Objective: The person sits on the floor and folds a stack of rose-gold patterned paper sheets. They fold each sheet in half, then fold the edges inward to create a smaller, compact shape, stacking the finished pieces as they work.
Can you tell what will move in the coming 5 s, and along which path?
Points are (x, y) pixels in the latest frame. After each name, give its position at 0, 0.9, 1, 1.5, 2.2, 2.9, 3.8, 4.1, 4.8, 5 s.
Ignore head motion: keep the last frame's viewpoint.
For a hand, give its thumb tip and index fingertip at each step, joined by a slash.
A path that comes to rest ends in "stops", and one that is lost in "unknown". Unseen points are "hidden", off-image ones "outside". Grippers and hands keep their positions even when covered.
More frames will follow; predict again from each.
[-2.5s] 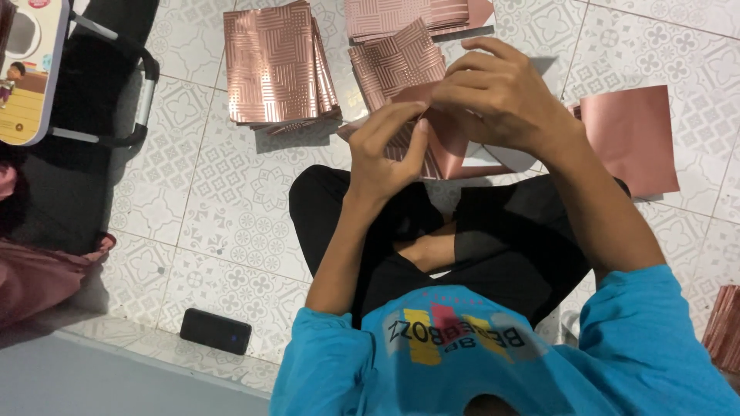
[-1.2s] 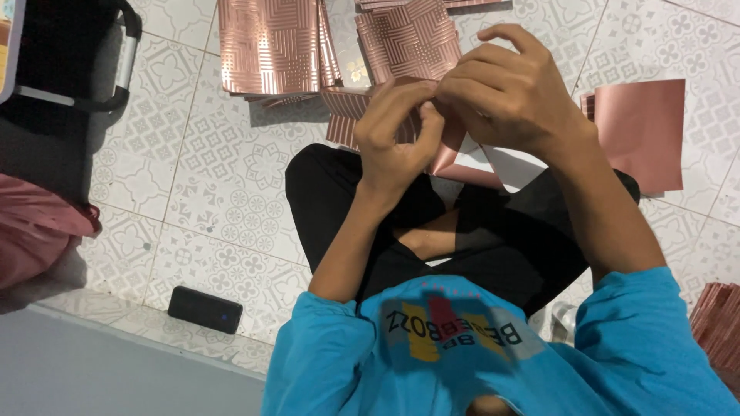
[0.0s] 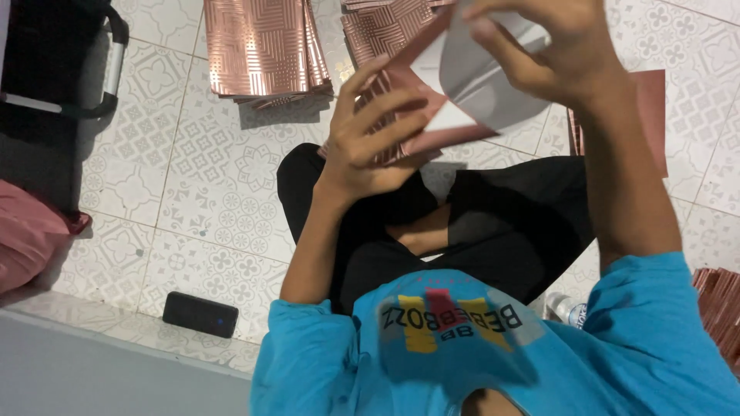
rose-gold patterned paper bag with white lining: (445, 87) (438, 19) (436, 17) (445, 25) (450, 29) (442, 27) (440, 27) (443, 25) (446, 39) (444, 42)
left hand: (435, 143)/(426, 116) (432, 59)/(412, 35) (410, 62)/(408, 28) (422, 65)/(417, 46) (417, 62)/(429, 61) (430, 63)/(426, 66) (409, 63)/(412, 65) (402, 68)/(416, 61) (410, 75)/(409, 72) (405, 41)/(384, 6)
right hand: (476, 20)/(474, 15) (469, 34)/(451, 37) (452, 43)/(442, 34) (452, 49)/(443, 38) (446, 42)/(452, 55) (439, 58)/(454, 53) (443, 52)/(452, 55) (433, 53)/(430, 63) (496, 75)/(490, 63) (469, 82)/(483, 61)

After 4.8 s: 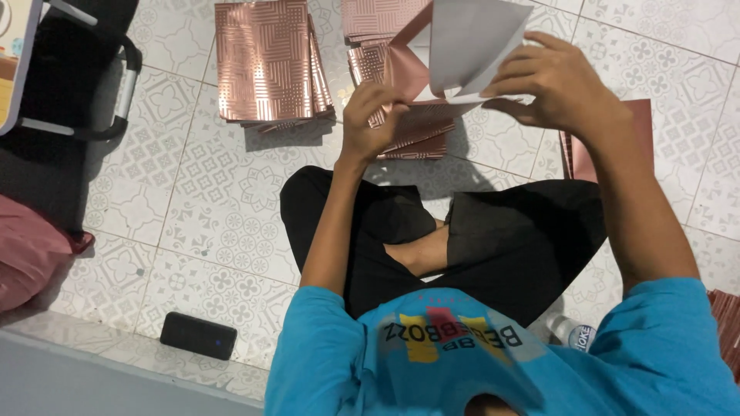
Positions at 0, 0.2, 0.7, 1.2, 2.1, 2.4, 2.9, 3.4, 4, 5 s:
rose-gold patterned paper bag with white lining: (442, 75) (440, 78) (445, 83) (449, 76) (444, 83) (450, 84) stops
left hand: (409, 107)/(408, 104) (404, 76)/(385, 45) (406, 81)/(398, 52) (408, 86)/(407, 58) (388, 53)/(392, 41) (399, 52)/(405, 40) (418, 58)/(420, 51) (420, 70)/(418, 48) (408, 63)/(405, 56) (395, 53)/(394, 66)
right hand: (489, 107)/(483, 97) (464, 114)/(476, 95) (418, 72)/(416, 58) (422, 67)/(405, 54) (495, 66)/(486, 10) (509, 57)/(501, 34) (434, 50)/(432, 50) (422, 49)/(426, 49) (437, 52)/(441, 64) (419, 51)/(421, 58)

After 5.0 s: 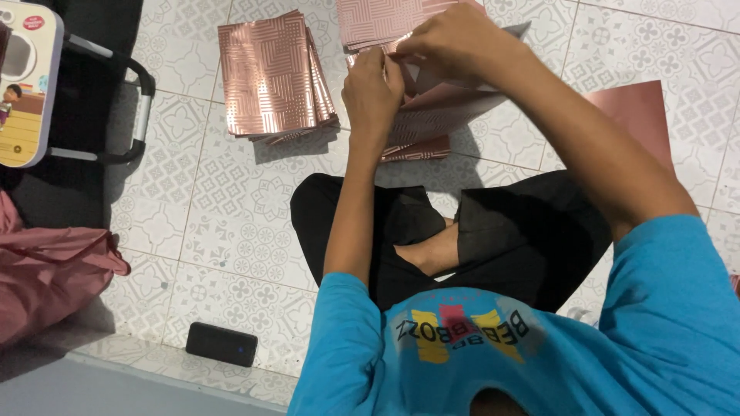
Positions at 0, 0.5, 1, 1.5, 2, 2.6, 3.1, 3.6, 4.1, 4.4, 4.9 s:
rose-gold patterned paper bag with white lining: (445, 87) (451, 59) (411, 62) (405, 60) (403, 61) (406, 65) (407, 58) (408, 68) (413, 68) (413, 67) (410, 63)
left hand: (384, 60)/(385, 72) (434, 70)/(423, 21) (405, 82)/(399, 68) (386, 89)/(390, 73) (395, 80)/(390, 54) (396, 92)/(394, 81) (408, 98)/(390, 47) (405, 103)/(404, 88) (405, 95)/(405, 87) (402, 93)/(410, 87) (391, 97)/(402, 81)
right hand: (407, 55)/(410, 62) (503, 3)/(513, 9) (423, 38)/(417, 16) (420, 101)/(392, 89) (437, 76)/(419, 60) (432, 98)/(470, 87) (434, 62)/(435, 59) (424, 100)/(416, 85) (427, 99)/(424, 91) (414, 96)/(410, 92) (409, 90)/(406, 88)

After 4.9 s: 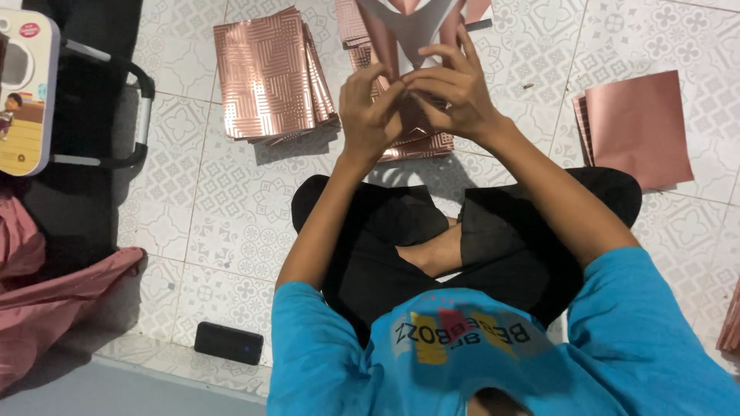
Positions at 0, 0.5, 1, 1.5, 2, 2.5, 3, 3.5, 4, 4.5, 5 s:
rose-gold patterned paper bag with white lining: (409, 60) (404, 59) (392, 63) (370, 74) (366, 74) stops
left hand: (391, 96)/(402, 80) (385, 101)/(390, 88) (414, 108)/(400, 63) (373, 103)/(372, 78) (377, 113)/(369, 89) (367, 108)/(375, 104) (373, 111)/(369, 98) (369, 110)/(379, 100) (359, 111)/(370, 104) (365, 108)/(367, 113) (376, 102)/(378, 110)
right hand: (409, 89)/(406, 86) (431, 79)/(434, 76) (455, 68)/(447, 66) (419, 105)/(412, 85) (396, 109)/(391, 93) (389, 108)/(388, 100) (386, 108)/(393, 91) (387, 108)/(385, 99) (390, 107)/(386, 104) (381, 111)/(380, 109) (420, 98)/(418, 96)

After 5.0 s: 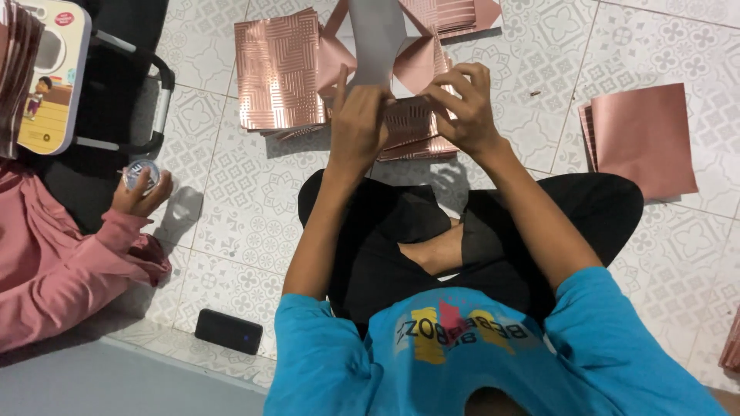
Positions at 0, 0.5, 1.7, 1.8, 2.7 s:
rose-gold patterned paper bag with white lining: (379, 64) (388, 62) (435, 55) (437, 54) (444, 59)
left hand: (387, 96)/(387, 104) (403, 87)/(395, 97) (391, 51)/(378, 31) (408, 74)/(403, 56) (444, 96)/(443, 93)
right hand: (429, 94)/(426, 92) (437, 90)/(435, 92) (448, 84)/(443, 69) (444, 80)/(439, 73) (454, 82)/(455, 85)

